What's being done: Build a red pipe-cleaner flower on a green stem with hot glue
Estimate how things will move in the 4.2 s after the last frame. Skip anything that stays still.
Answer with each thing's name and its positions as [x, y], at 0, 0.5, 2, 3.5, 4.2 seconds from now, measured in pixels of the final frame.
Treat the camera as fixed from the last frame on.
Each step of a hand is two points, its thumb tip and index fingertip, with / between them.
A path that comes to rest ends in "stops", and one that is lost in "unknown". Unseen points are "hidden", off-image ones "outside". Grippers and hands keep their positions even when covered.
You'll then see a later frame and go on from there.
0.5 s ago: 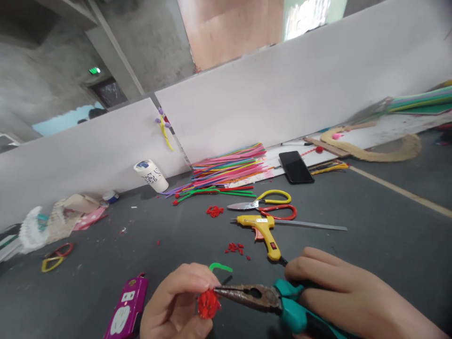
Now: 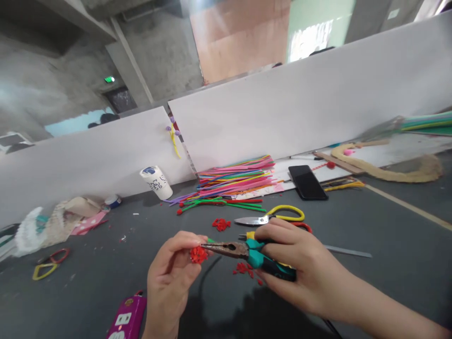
red pipe-cleaner flower with green stem: [198, 253] [207, 250] stops
left hand: [196, 262]/[194, 248] [206, 257]/[204, 245] [207, 257]/[206, 244] [209, 253]/[206, 242] [208, 253]/[206, 242]
right hand: [262, 263]/[267, 277] [259, 259]/[253, 266] [264, 254]/[262, 268] [260, 267]/[259, 278] [259, 267]/[259, 278]

